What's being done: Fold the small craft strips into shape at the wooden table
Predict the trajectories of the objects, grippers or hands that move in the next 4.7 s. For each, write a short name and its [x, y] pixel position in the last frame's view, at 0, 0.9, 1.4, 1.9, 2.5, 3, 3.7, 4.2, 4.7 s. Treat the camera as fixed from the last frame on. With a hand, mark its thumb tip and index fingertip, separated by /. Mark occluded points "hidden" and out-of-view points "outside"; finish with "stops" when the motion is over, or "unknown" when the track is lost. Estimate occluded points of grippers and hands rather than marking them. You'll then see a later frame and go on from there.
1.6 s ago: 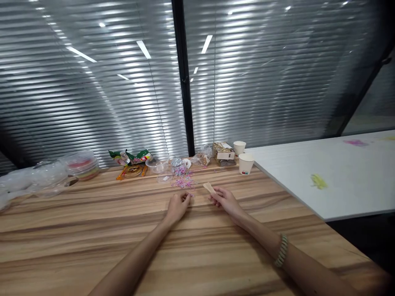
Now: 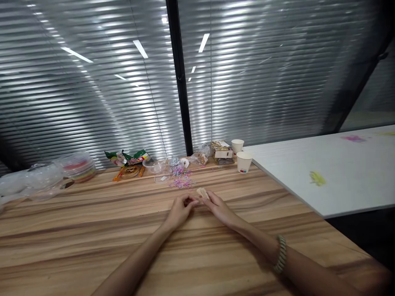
beige craft strips: hidden [205, 198] [211, 192] [202, 194] [201, 197] [202, 196] [203, 198] [200, 198] [197, 202]
left hand: [198, 202]/[198, 204] [201, 202]/[198, 207] [193, 198]/[190, 207] [197, 201]/[195, 188] [206, 205]/[208, 209] [206, 207]/[207, 214] [201, 196]/[204, 198] [190, 191]/[193, 190] [193, 198]/[197, 198]

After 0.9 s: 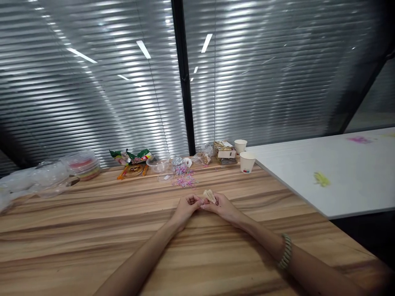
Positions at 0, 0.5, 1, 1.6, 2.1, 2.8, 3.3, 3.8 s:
beige craft strips: [209, 197] [215, 191] [206, 193] [205, 195] [206, 194] [207, 197] [204, 197] [201, 201]
left hand: [205, 201]/[202, 205] [197, 196]/[194, 205] [201, 200]/[199, 187] [210, 204]/[212, 208] [210, 205]/[212, 213] [205, 194]/[208, 196] [194, 189]/[197, 189] [198, 196]/[201, 197]
right hand: [201, 207]/[204, 206] [206, 196]/[210, 197] [208, 194]/[202, 199] [209, 197]/[208, 206] [210, 194]/[210, 203] [212, 201]/[206, 199] [207, 200]/[202, 204] [203, 207]/[199, 204]

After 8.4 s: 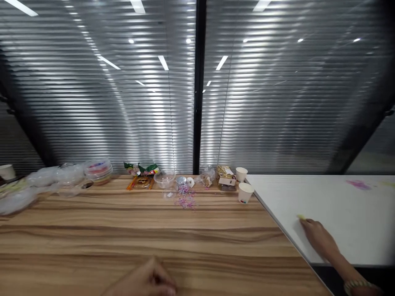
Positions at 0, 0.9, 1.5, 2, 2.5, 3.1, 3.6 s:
yellow craft strips: hidden [200, 215] [197, 226] [196, 235] [194, 232] stops

